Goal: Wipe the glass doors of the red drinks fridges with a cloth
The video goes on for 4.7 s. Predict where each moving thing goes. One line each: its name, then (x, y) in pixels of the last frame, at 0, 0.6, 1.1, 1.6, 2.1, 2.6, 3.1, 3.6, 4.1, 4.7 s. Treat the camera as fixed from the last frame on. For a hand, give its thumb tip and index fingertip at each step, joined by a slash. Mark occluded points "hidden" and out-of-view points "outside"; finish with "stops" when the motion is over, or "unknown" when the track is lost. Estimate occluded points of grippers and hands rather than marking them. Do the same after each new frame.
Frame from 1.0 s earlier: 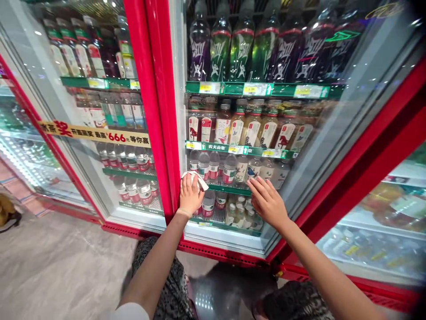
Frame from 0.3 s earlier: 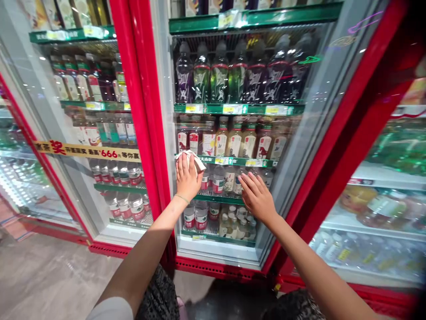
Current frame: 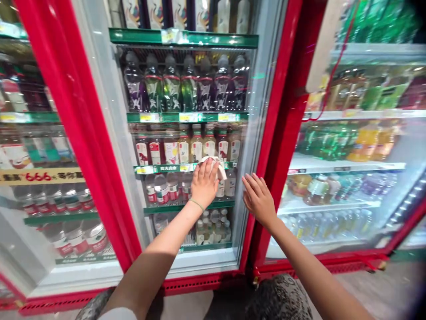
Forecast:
white wiping cloth: (212, 165) (248, 199) (192, 197) (143, 191) (187, 176) (255, 180) (168, 190) (162, 188) (249, 179) (247, 175)
left hand: (218, 180)/(218, 162) (243, 209)/(251, 198) (191, 209)/(197, 196) (149, 202)/(145, 187) (188, 190)/(191, 174) (251, 191)/(262, 177) (169, 203)/(172, 189) (167, 202)/(166, 187) (248, 190)/(256, 176) (241, 186)/(251, 172)
right hand: (246, 192)/(244, 178) (262, 200)/(261, 185) (225, 203)/(220, 188) (192, 206)/(183, 193) (219, 200)/(216, 186) (265, 205)/(267, 188) (217, 204)/(214, 188) (217, 202)/(214, 187) (263, 203)/(265, 187) (261, 204)/(262, 188)

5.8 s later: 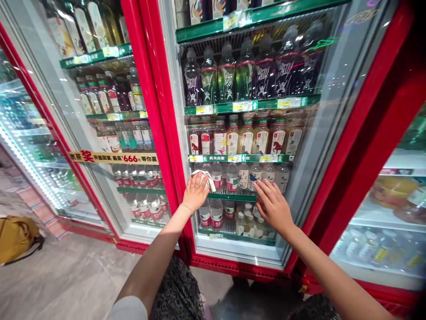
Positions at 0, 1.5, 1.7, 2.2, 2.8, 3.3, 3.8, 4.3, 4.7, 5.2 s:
white wiping cloth: (204, 179) (224, 169) (201, 171) (227, 187) (310, 187) (229, 183) (197, 162) (236, 163) (330, 169) (279, 185)
left hand: (205, 188)/(205, 175) (225, 181)/(227, 166) (205, 182)/(203, 168) (232, 197)/(225, 184) (306, 199)/(318, 185) (230, 196)/(233, 183) (203, 176)/(200, 161) (240, 178)/(239, 162) (324, 183)/(338, 166) (277, 197)/(286, 184)
right hand: (258, 200)/(256, 185) (291, 203)/(292, 185) (275, 201)/(274, 184) (285, 206)/(285, 190) (334, 217)/(342, 198) (287, 207)/(289, 189) (252, 194)/(248, 179) (274, 198)/(276, 181) (339, 213)/(348, 194) (323, 213)/(329, 194)

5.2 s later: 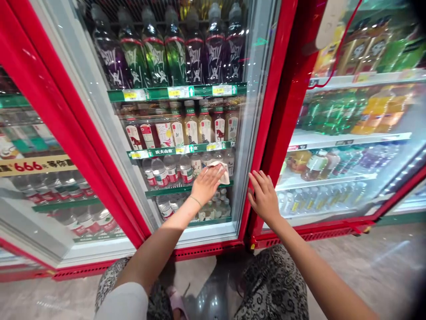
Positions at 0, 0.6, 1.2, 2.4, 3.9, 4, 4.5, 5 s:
white wiping cloth: (219, 172) (141, 190) (189, 220) (222, 196) (239, 187) (236, 179) (228, 180) (223, 184)
left hand: (219, 183)/(224, 169) (142, 197)/(145, 188) (187, 214)/(186, 211) (179, 197)/(180, 186) (178, 206)/(180, 196) stops
right hand: (250, 190)/(250, 173) (194, 200)/(186, 185) (186, 239)/(194, 210) (224, 197)/(225, 195) (237, 189)/(239, 186) (233, 185)/(235, 181) (226, 186)/(227, 181) (223, 190)/(223, 185)

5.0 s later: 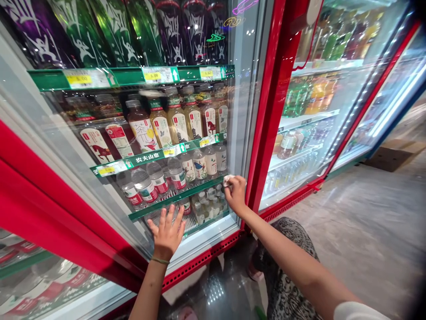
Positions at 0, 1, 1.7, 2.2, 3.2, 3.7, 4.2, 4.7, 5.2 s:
white wiping cloth: (228, 180) (223, 187) (244, 179) (237, 177) (242, 176) (224, 181) (225, 184) (227, 186) (227, 189)
left hand: (185, 221)/(182, 209) (184, 221)/(182, 209) (183, 209)/(183, 195) (183, 211)/(182, 196) (183, 212)/(182, 198) (183, 211)/(182, 198) (182, 213)/(181, 199) (180, 214)/(181, 200) (177, 218)/(178, 204)
right hand: (229, 187)/(229, 181) (223, 191)/(223, 188) (243, 181)/(242, 178) (239, 182)/(237, 177) (239, 185)/(236, 178) (228, 186)/(225, 181) unknown

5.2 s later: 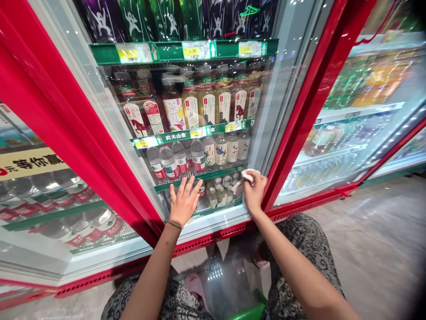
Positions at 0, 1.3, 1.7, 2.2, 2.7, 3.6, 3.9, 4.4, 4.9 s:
white wiping cloth: (249, 175) (201, 188) (206, 178) (236, 167) (236, 169) (219, 176) (206, 194) (205, 197) (211, 191)
left hand: (198, 194)/(201, 181) (184, 197)/(184, 189) (188, 197)/(190, 188) (191, 194)/(191, 188) (190, 195)/(191, 188) (181, 195)/(181, 188) (178, 196)/(178, 189) stops
right hand: (245, 181)/(243, 173) (210, 195)/(202, 187) (213, 187)/(205, 179) (235, 177)/(231, 169) (235, 181)/(233, 171) (217, 189)/(215, 176) (211, 199)/(202, 192) (208, 202)/(202, 196) (214, 196)/(208, 189)

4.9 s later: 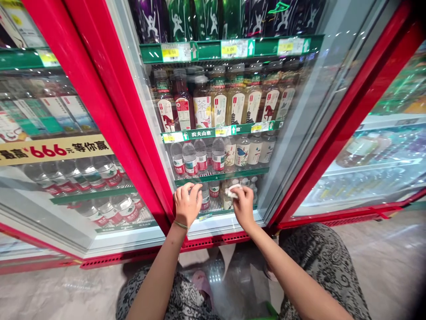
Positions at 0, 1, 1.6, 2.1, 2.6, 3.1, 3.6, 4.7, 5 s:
white wiping cloth: (233, 190) (272, 183) (289, 176) (271, 181) (254, 179) (241, 173) (221, 171) (196, 179) (193, 181)
left hand: (199, 191)/(201, 185) (213, 190)/(214, 181) (215, 190)/(215, 183) (218, 189)/(215, 183) (217, 188)/(215, 183) (213, 188)/(215, 185) (204, 197)/(205, 192) (174, 205)/(174, 191) (168, 210)/(170, 197)
right hand: (235, 195)/(229, 188) (271, 189)/(267, 183) (290, 183)/(285, 177) (275, 187)/(271, 181) (254, 186)/(249, 178) (246, 185)/(236, 176) (227, 186)/(217, 175) (190, 189)/(180, 185) (185, 193)/(175, 188)

